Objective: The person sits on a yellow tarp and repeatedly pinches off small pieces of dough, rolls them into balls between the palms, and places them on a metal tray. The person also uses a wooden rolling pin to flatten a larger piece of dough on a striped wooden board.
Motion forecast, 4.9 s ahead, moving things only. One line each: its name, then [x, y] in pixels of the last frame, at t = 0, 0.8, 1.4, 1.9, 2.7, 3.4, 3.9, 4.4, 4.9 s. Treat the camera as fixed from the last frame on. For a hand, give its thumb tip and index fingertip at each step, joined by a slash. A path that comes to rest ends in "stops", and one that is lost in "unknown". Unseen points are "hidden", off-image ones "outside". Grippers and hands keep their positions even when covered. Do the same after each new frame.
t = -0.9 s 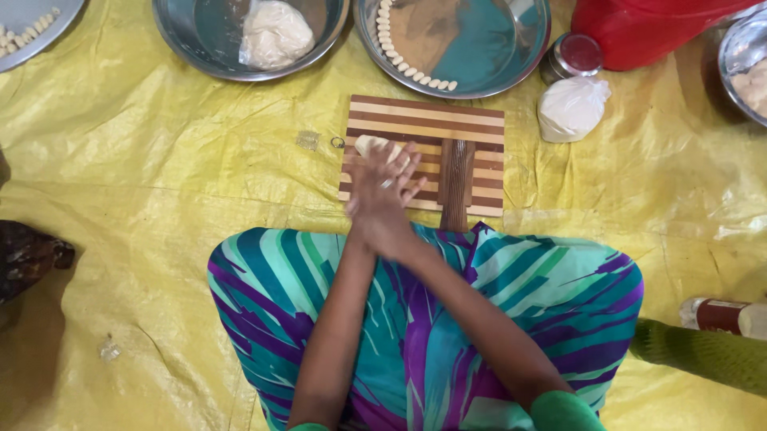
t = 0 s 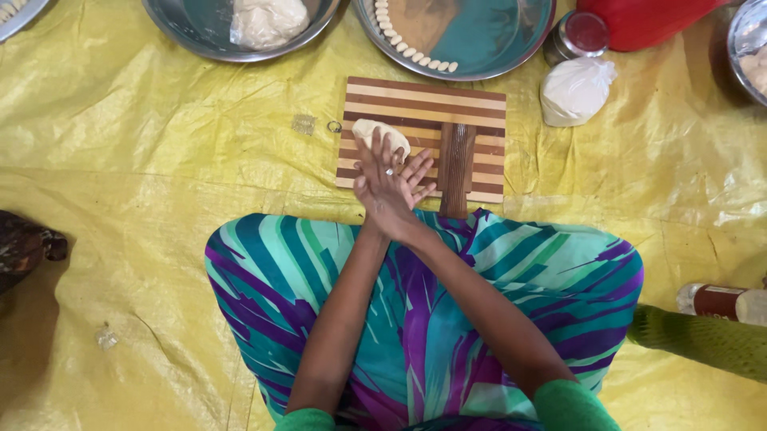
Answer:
left hand: [368, 165]/[399, 145] [371, 170]/[400, 148] [383, 170]/[407, 148] [394, 186]/[403, 191] [442, 202]/[441, 208] [448, 201]/[449, 207] [450, 201]/[451, 207] stops
right hand: [382, 167]/[400, 141] [365, 177]/[389, 146] [362, 186]/[368, 153] [447, 179]/[445, 177] [478, 166]/[475, 161] [472, 162]/[474, 162] [481, 159]/[474, 157] [478, 163]/[481, 159] [484, 167]/[484, 162]

